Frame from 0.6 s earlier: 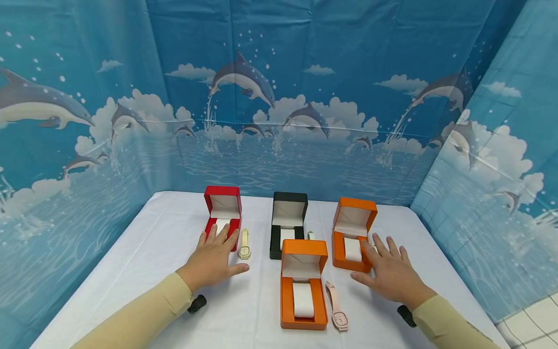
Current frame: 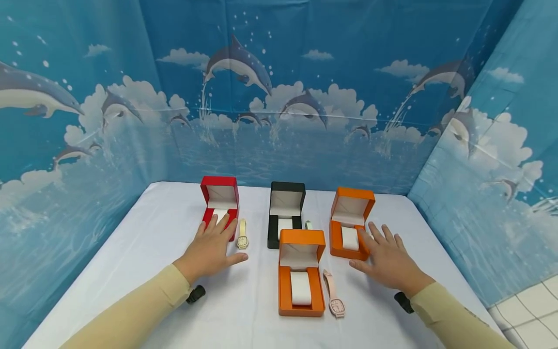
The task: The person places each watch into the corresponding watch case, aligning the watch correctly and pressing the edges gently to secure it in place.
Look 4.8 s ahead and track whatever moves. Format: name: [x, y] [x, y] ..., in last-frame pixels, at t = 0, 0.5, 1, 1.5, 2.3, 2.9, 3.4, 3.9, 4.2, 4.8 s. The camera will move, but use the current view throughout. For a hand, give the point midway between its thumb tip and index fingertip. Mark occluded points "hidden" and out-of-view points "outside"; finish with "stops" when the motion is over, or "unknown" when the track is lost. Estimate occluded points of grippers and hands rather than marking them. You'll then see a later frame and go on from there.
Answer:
pink wristwatch: [337, 305] [337, 305] [337, 305] [337, 305] [332, 292] [331, 291] [331, 291] [334, 290] [335, 287] [341, 273]
white watch cushion: [300, 288] [300, 288] [300, 288] [300, 288] [300, 283] [301, 282] [302, 281] [302, 280] [302, 277] [303, 266]
left hand: [251, 240] [274, 255] [293, 277] [303, 283] [304, 283] [304, 284] [306, 282] [307, 280] [308, 278] [309, 268]
right hand: [362, 248] [353, 263] [343, 293] [342, 301] [339, 293] [337, 296] [339, 296] [340, 294] [341, 291] [348, 278]

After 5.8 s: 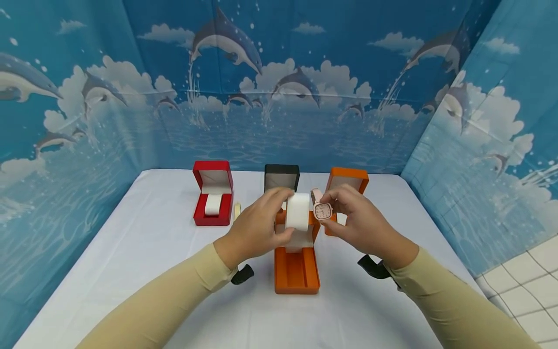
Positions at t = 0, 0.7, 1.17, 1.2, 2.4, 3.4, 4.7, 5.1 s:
pink wristwatch: [323, 210] [308, 212] stops
right hand: [330, 213] [316, 205] [316, 207] [316, 207] [314, 206] stops

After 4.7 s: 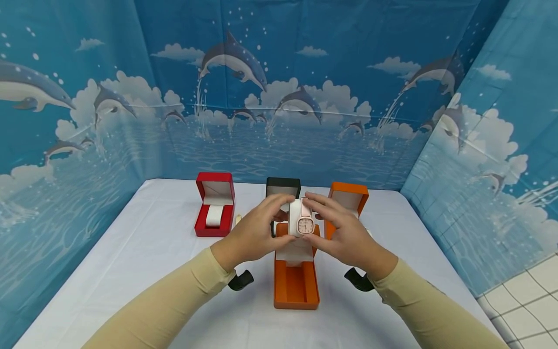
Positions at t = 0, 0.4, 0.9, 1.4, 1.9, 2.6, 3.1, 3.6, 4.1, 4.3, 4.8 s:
pink wristwatch: [305, 224] [305, 225] [303, 223] [303, 223] [304, 223] [305, 223] [305, 224] [305, 228] [306, 233] [306, 236] [304, 252]
white watch cushion: [299, 218] [301, 220] [300, 218] [301, 218] [301, 218] [302, 218] [303, 219] [304, 225] [304, 231] [304, 233] [302, 249]
left hand: [304, 219] [307, 221] [305, 220] [305, 219] [305, 219] [306, 220] [307, 220] [308, 225] [308, 229] [308, 233] [307, 250]
right hand: [313, 219] [312, 219] [312, 222] [311, 222] [312, 222] [314, 224] [315, 226] [315, 226] [313, 231] [313, 233] [315, 250]

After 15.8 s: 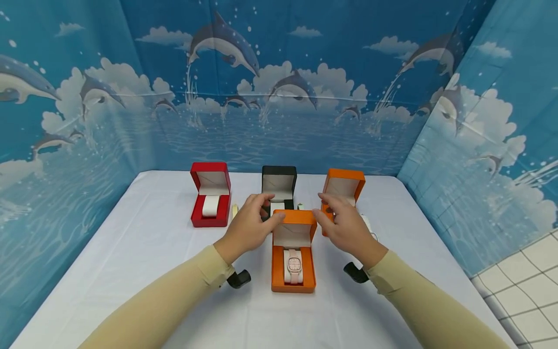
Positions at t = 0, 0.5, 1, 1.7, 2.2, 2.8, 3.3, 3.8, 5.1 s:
left hand: [289, 206] [294, 217] [294, 219] [294, 215] [294, 216] [294, 220] [294, 221] [294, 222] [294, 228]
right hand: [324, 203] [315, 213] [314, 217] [314, 214] [314, 215] [313, 218] [312, 220] [313, 222] [314, 229]

